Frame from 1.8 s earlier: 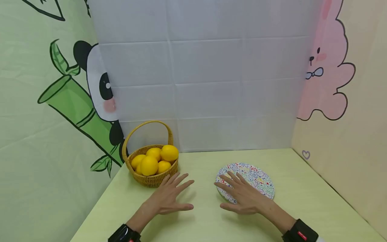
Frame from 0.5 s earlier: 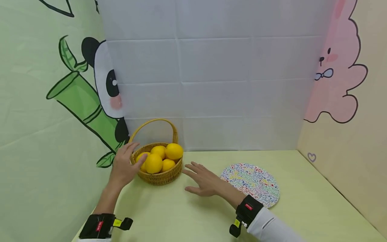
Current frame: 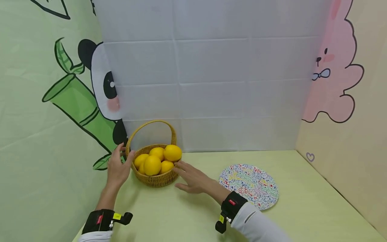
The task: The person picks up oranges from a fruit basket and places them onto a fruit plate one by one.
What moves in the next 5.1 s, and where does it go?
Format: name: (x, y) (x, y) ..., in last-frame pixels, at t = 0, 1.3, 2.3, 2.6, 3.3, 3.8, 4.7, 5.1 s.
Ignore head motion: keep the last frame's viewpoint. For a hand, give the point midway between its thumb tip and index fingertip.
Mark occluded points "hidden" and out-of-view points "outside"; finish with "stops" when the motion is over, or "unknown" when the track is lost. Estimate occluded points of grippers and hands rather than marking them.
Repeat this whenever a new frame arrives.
wicker basket with handle: (157, 169) (161, 172) (178, 179) (181, 182) (182, 183) stops
yellow-orange citrus fruit: (172, 153) (178, 156) (197, 163) (199, 166) (201, 168) stops
yellow-orange citrus fruit: (152, 165) (157, 168) (174, 176) (175, 179) stops
yellow-orange citrus fruit: (157, 153) (162, 156) (179, 163) (182, 165) (183, 167) stops
left hand: (124, 147) (131, 152) (146, 155) (148, 157) stops
right hand: (170, 176) (169, 176) (185, 187) (187, 190) (187, 193) (188, 194) (191, 176) (194, 169)

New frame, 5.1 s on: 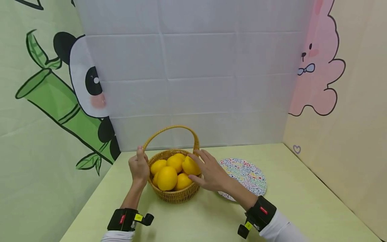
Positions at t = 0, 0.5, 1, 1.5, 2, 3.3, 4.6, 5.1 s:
yellow-orange citrus fruit: (192, 165) (191, 165) (191, 166) (194, 164) (203, 160) (231, 152) (230, 157) (227, 157)
right hand: (183, 165) (181, 164) (181, 164) (183, 163) (194, 160) (222, 150) (220, 155) (219, 154)

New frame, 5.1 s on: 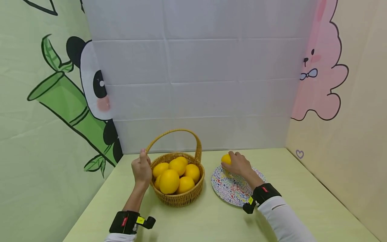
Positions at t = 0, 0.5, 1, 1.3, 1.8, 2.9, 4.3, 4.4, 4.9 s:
yellow-orange citrus fruit: (229, 161) (226, 164) (221, 169) stops
right hand: (220, 158) (218, 157) (217, 158) (216, 158) (214, 160) (176, 175) (158, 183) stops

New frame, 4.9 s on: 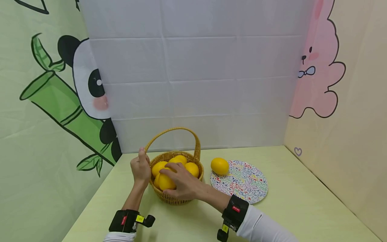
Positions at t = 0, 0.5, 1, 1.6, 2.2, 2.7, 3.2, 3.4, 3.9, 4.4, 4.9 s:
yellow-orange citrus fruit: (168, 180) (173, 177) (183, 172) (191, 170) (210, 164) (226, 159) (232, 162) (232, 163) (231, 165) (229, 166) (227, 166)
right hand: (157, 181) (163, 178) (172, 173) (181, 171) (201, 165) (217, 161) (222, 163) (222, 163) (222, 164) stops

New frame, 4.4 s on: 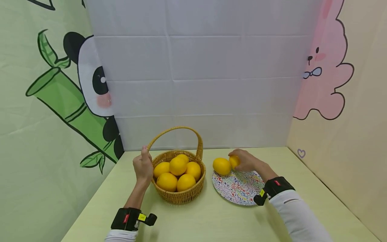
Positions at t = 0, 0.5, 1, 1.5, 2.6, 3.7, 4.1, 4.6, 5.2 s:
right hand: (226, 162) (225, 162) (225, 158) (227, 155) (213, 160) (182, 169) (174, 169) (170, 165) (169, 164)

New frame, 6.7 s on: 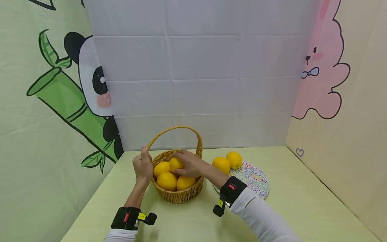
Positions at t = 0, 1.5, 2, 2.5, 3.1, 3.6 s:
yellow-orange citrus fruit: (177, 165) (202, 156) (218, 151) (234, 147) (247, 146) (251, 151)
right hand: (168, 163) (193, 155) (210, 152) (226, 147) (239, 144) (244, 149)

